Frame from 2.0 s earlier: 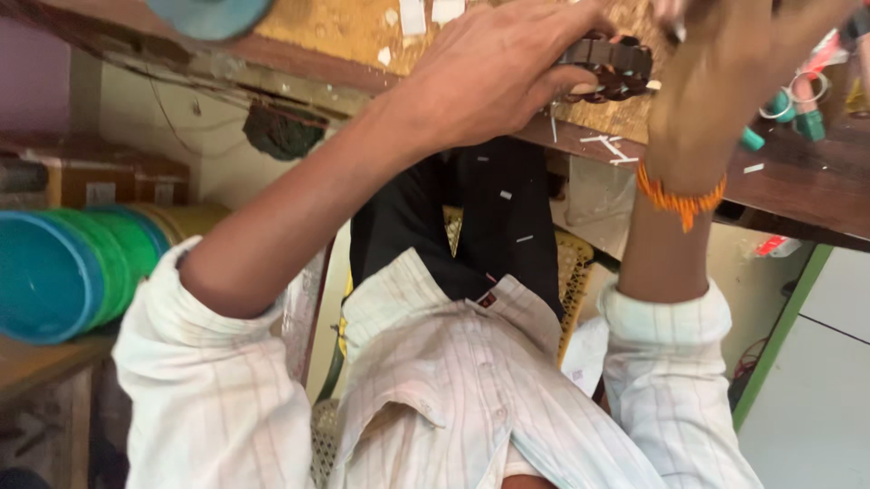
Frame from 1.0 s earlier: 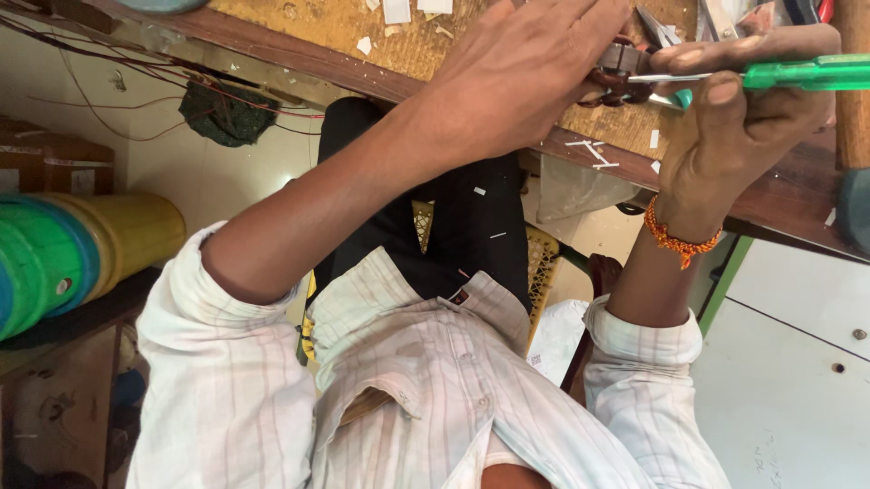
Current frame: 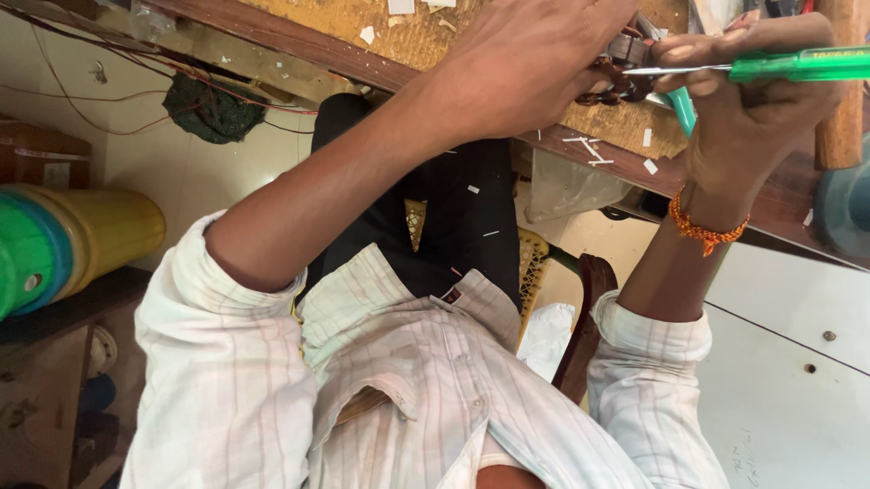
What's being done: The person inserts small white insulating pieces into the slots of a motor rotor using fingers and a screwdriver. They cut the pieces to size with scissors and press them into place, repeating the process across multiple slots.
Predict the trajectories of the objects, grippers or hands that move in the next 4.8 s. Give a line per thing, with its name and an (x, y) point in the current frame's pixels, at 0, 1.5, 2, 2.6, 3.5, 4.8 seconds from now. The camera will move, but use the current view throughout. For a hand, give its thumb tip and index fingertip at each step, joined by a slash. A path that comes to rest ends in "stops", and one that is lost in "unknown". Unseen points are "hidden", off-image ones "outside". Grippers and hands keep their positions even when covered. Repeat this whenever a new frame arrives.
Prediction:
copper-wound motor rotor: (618, 65) (629, 61) (631, 60) (629, 61) (608, 80) (615, 48)
green-handled screwdriver: (764, 67) (793, 51) (794, 44) (800, 42) (783, 99) (761, 131)
left hand: (606, 75)/(615, 26) (620, 60)/(623, 12) (622, 44)/(618, 11) (614, 67)/(616, 9) (594, 78)/outside (610, 76)/outside
right hand: (691, 47)/(732, 40) (714, 26)/(747, 32) (715, 37)/(741, 36) (714, 35)/(739, 33) (712, 75)/(743, 64) (701, 86)/(743, 81)

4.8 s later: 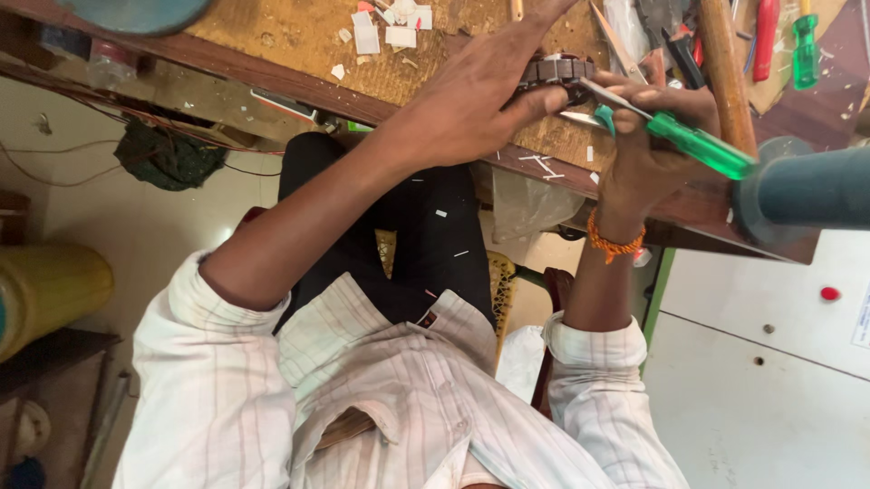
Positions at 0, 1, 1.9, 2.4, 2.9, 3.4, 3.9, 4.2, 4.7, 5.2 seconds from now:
copper-wound motor rotor: (553, 76) (555, 77) (556, 69) (564, 67) (563, 73) (556, 123) (569, 106) (569, 122) (547, 89) (531, 63)
green-handled screwdriver: (672, 132) (629, 149) (611, 142) (596, 149) (604, 160) (706, 33) (574, 21) (574, 21) (574, 21) hidden
small white insulating piece: (555, 58) (548, 58) (542, 50) (549, 54) (557, 58) (558, 105) (577, 83) (574, 112) (700, 13) (622, 191)
left hand: (552, 99)/outside (542, 90)/(544, 49) (543, 88)/(532, 50) (542, 93)/(583, 26) (529, 140)/(591, 63) (526, 147)/(597, 27) (544, 124)/(608, 14) (542, 151)/(618, 52) (535, 123)/(568, 25) (513, 72)/(486, 14)
right hand: (623, 102)/(653, 98) (573, 113)/(600, 124) (564, 109)/(588, 115) (550, 108)/(571, 120) (561, 109)/(577, 133) (652, 71)/(667, 61) (590, 98)/(585, 70) (588, 118)/(568, 97) (708, 29)/(700, 34) (637, 189)/(639, 180)

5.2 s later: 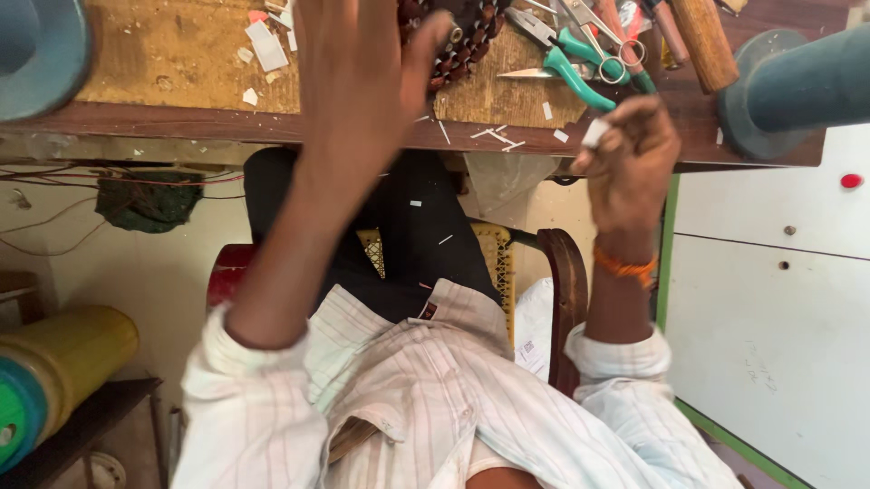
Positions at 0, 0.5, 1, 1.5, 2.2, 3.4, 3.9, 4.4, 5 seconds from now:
copper-wound motor rotor: (453, 30) (414, 75) stops
steel scissors: (593, 27) (593, 27) (593, 27) (556, 116) (511, 228) (511, 225) (576, 172) outside (574, 8)
small white insulating piece: (594, 133) (510, 198) (477, 187) (479, 184) (495, 181) (500, 185) (504, 139) (488, 157) (498, 160)
left hand: (442, 40)/outside (505, 211)/(497, 199) (488, 198)/(468, 178) (467, 186)/(475, 175) (489, 177)/(491, 174) (501, 180)/(495, 174) (487, 142)/(494, 131) (475, 149)/(485, 148) (490, 149)/(504, 152)
right hand: (608, 128)/(610, 117) (547, 176)/(554, 169) (624, 49)/(636, 37) (639, 79)/(655, 72) (506, 311)/(484, 264) (499, 310)/(492, 278) (560, 228)/(559, 181) (632, 35)/(636, 1) (502, 155)/(499, 146)

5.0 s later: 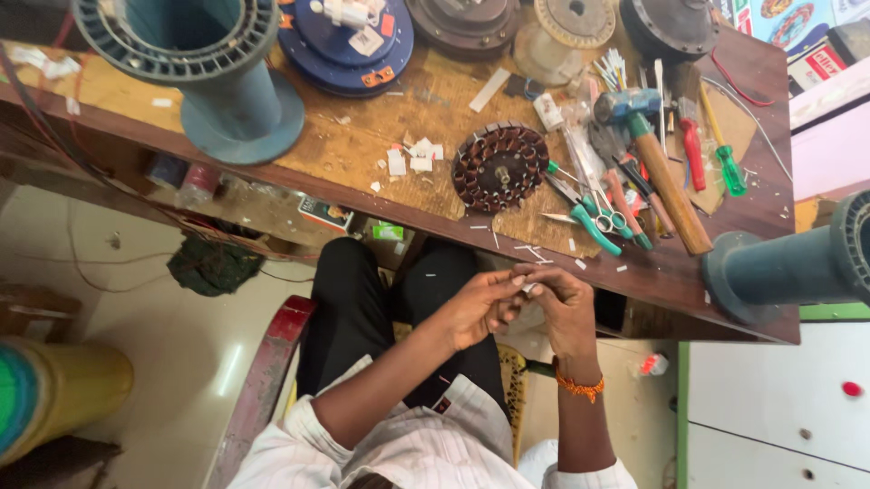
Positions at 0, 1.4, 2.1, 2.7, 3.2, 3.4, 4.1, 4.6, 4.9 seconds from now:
copper-wound motor rotor: (500, 167) (523, 185) (522, 231) (548, 224) (559, 222) (561, 226) (562, 222) (558, 223) (560, 215)
small white insulating piece: (527, 288) (599, 311) (554, 249) (556, 252) (579, 260) (580, 263) (583, 227) (578, 224) (579, 217)
left hand: (523, 276)/(534, 282) (526, 187)/(521, 151) (532, 244)/(533, 206) (547, 239)/(563, 196) (551, 240)/(572, 195) (553, 241)/(577, 205) (558, 231)/(575, 195) (562, 233)/(577, 199) (571, 223)/(578, 189)
right hand: (531, 285)/(530, 279) (600, 314)/(607, 308) (563, 243)/(575, 249) (563, 246)/(568, 252) (581, 259)/(597, 257) (581, 260)/(597, 263) (588, 222)/(596, 226) (592, 231)/(595, 220) (598, 225)/(594, 216)

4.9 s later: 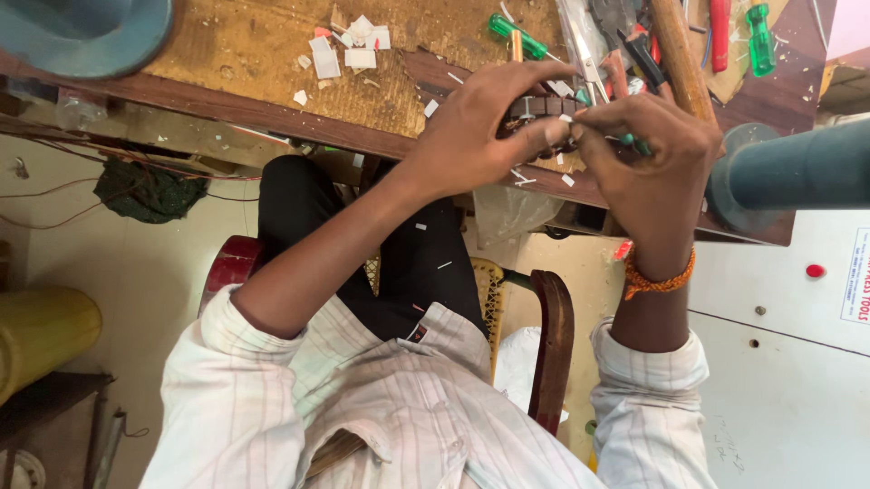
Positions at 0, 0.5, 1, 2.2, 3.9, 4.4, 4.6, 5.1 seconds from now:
copper-wound motor rotor: (541, 117) (551, 133) (570, 128) (553, 162) (525, 167) (516, 156) (518, 156) (523, 139)
green-handled screwdriver: (530, 43) (530, 43) (530, 43) (530, 43) (530, 43) (530, 43) (612, 61) (793, 99)
small white insulating piece: (565, 120) (569, 136) (578, 134) (550, 171) (524, 164) (506, 147) (506, 148) (523, 130)
left hand: (555, 128)/(566, 81) (553, 144)/(555, 108) (559, 146)/(551, 110) (541, 180)/(552, 139) (514, 191)/(518, 138) (505, 173)/(506, 125) (508, 174)/(509, 127) (526, 161)/(532, 108)
right hand: (588, 129)/(584, 118) (592, 145)/(592, 131) (583, 143)/(584, 135) (543, 172)/(585, 117) (529, 176)/(551, 145) unknown

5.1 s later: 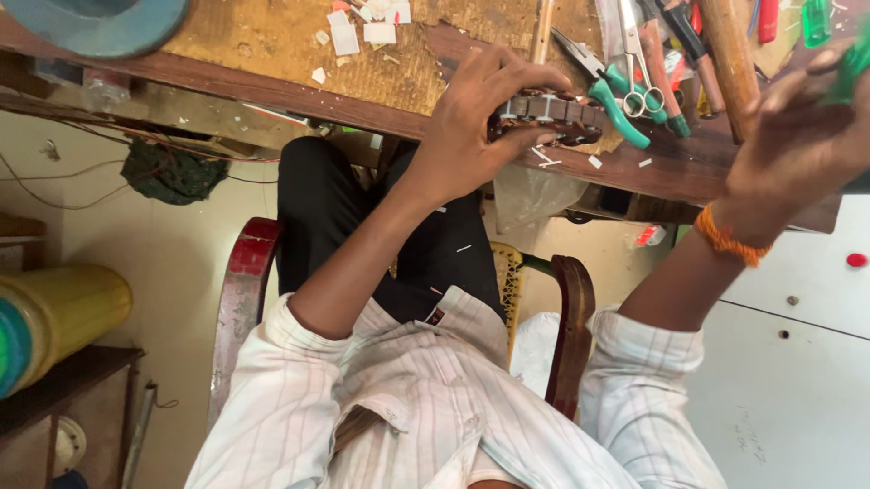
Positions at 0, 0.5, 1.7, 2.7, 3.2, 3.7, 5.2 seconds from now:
copper-wound motor rotor: (549, 115) (554, 116) (573, 115) (585, 123) (591, 107) (593, 115) (564, 125)
green-handled screwdriver: (848, 71) (726, 176) (645, 172) (702, 170) (682, 160) (706, 168) (678, 158)
small white insulating piece: (549, 106) (555, 108) (578, 112) (595, 120) (601, 101) (601, 110) hidden
left hand: (552, 139)/(560, 82) (560, 141)/(573, 82) (578, 128)/(590, 90) (591, 143)/(612, 103) (597, 129)/(602, 80) (605, 135)/(613, 78) (561, 144)/(592, 99)
right hand: (846, 64)/(829, 38) (756, 172)/(756, 126) (620, 167)/(628, 144) (718, 169)/(716, 161) (707, 149)/(691, 146) (700, 171)/(711, 160) (662, 169)/(666, 131)

